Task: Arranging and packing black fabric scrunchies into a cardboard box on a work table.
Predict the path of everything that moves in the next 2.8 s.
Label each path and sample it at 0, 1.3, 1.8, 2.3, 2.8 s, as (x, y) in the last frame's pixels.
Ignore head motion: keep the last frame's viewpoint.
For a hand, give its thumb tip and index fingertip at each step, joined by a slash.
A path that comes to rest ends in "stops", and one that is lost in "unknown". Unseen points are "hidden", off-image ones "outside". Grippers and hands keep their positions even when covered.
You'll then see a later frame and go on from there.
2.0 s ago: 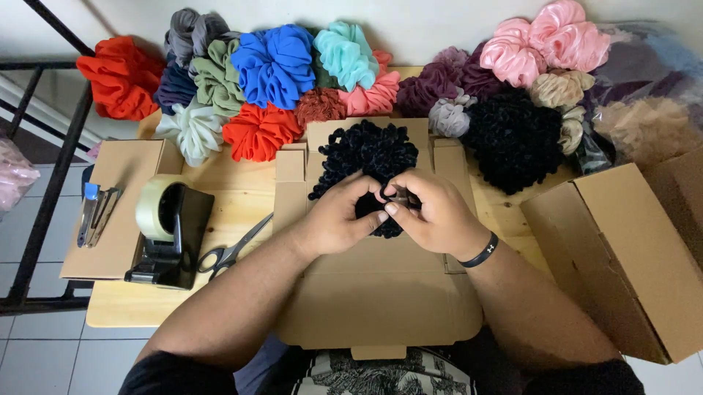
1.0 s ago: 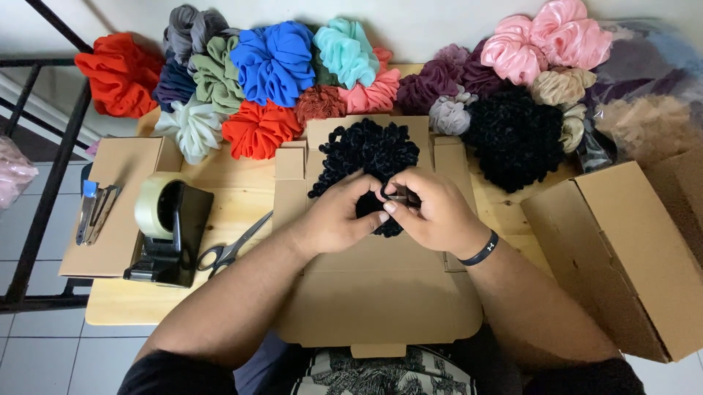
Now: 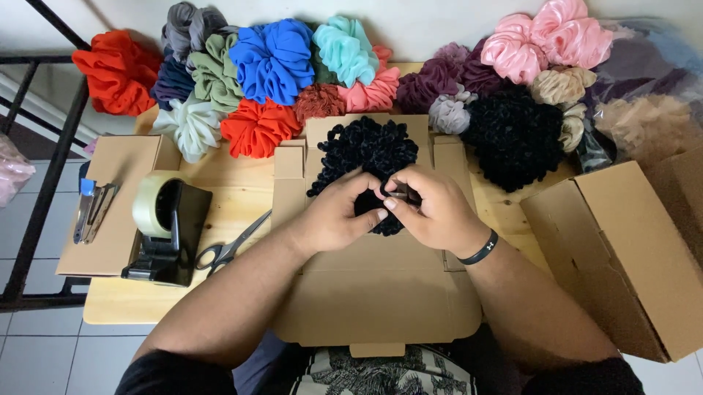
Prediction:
left hand: (382, 211)/(380, 199) (383, 213)/(381, 199) (383, 209)/(380, 195) (377, 202)/(376, 172) (378, 202)/(379, 177)

